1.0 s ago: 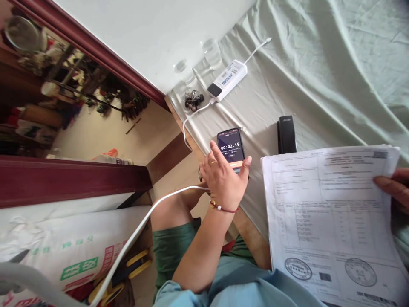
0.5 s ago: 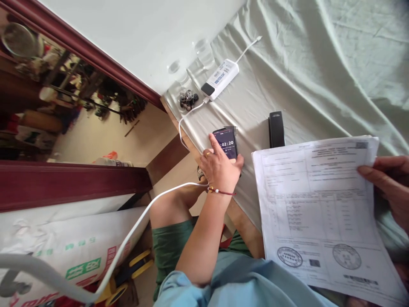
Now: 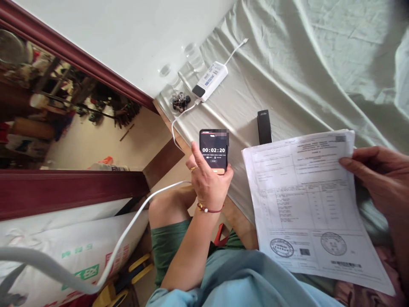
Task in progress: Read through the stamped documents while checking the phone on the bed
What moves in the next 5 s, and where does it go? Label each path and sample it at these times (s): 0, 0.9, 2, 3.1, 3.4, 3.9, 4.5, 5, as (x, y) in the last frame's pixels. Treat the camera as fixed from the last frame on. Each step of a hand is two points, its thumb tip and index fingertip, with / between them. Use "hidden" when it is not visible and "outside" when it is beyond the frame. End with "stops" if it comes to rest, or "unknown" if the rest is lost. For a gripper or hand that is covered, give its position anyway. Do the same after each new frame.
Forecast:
black smartphone: (214, 153) (214, 154) (217, 143) (220, 151) stops
stack of stamped documents: hidden (309, 210) (308, 209) (299, 201) (303, 204) (313, 196) (309, 200) (303, 202)
left hand: (223, 167)/(191, 142) (223, 167)/(190, 143) (228, 146)/(200, 133) (251, 198)/(248, 200) (253, 196)/(245, 202) (247, 197)/(242, 197) stops

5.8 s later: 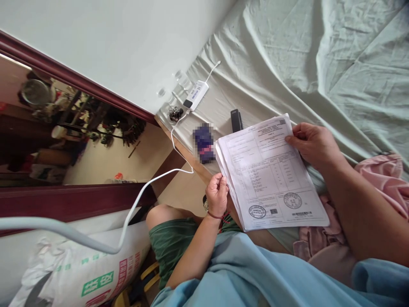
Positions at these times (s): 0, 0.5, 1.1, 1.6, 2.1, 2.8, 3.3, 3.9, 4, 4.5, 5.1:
right hand: (285, 140)/(288, 140) (281, 140)/(285, 140) (281, 142)/(283, 140) (285, 135)/(285, 134) (292, 129)/(290, 129) (281, 137)/(278, 135) (279, 138)/(277, 136) (279, 138)/(276, 136) (279, 139)/(276, 138) (283, 137)/(282, 138) (288, 134)/(287, 134)

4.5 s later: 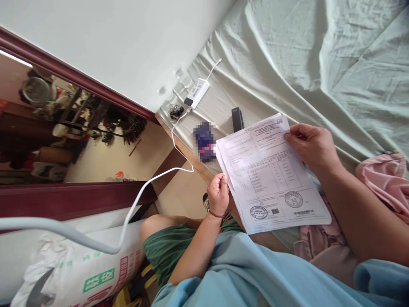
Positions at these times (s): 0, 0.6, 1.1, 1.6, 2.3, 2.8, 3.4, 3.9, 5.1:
left hand: (225, 176)/(228, 179) (225, 176)/(227, 179) (224, 176)/(226, 178) (224, 176)/(227, 178) (224, 176)/(225, 179) (223, 176)/(224, 176) (223, 174)/(224, 178) (221, 176)/(224, 182) (223, 164)/(222, 168)

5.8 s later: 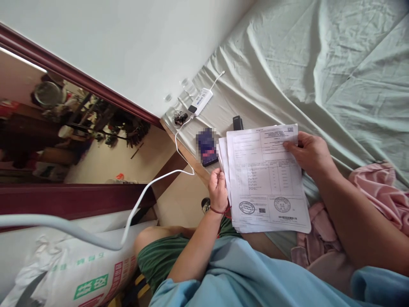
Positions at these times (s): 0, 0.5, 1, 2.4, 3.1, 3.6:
right hand: (284, 144)/(284, 145) (285, 144)/(287, 147) (286, 143)/(287, 146) (291, 141)/(296, 146) (289, 141)/(291, 145) (289, 142)/(290, 145)

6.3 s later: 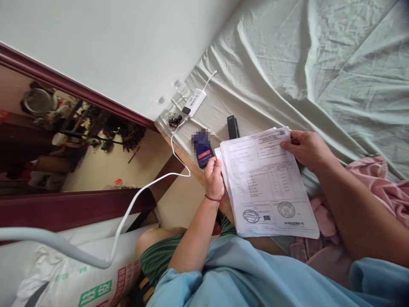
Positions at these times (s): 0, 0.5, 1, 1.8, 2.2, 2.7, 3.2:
left hand: (220, 158)/(222, 159) (219, 163)/(223, 167) stops
right hand: (281, 145)/(279, 146) (278, 144)/(277, 146) (282, 139)/(280, 135) (274, 144)/(273, 142) (274, 142)/(277, 142) (275, 140)/(277, 143) (272, 142)/(275, 145)

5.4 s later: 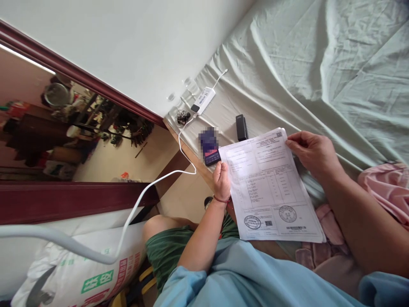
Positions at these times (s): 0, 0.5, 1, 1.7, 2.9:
right hand: (286, 143)/(284, 143) (288, 143)/(286, 143) (288, 144)/(286, 144) (284, 142)/(274, 136) (285, 138)/(286, 143)

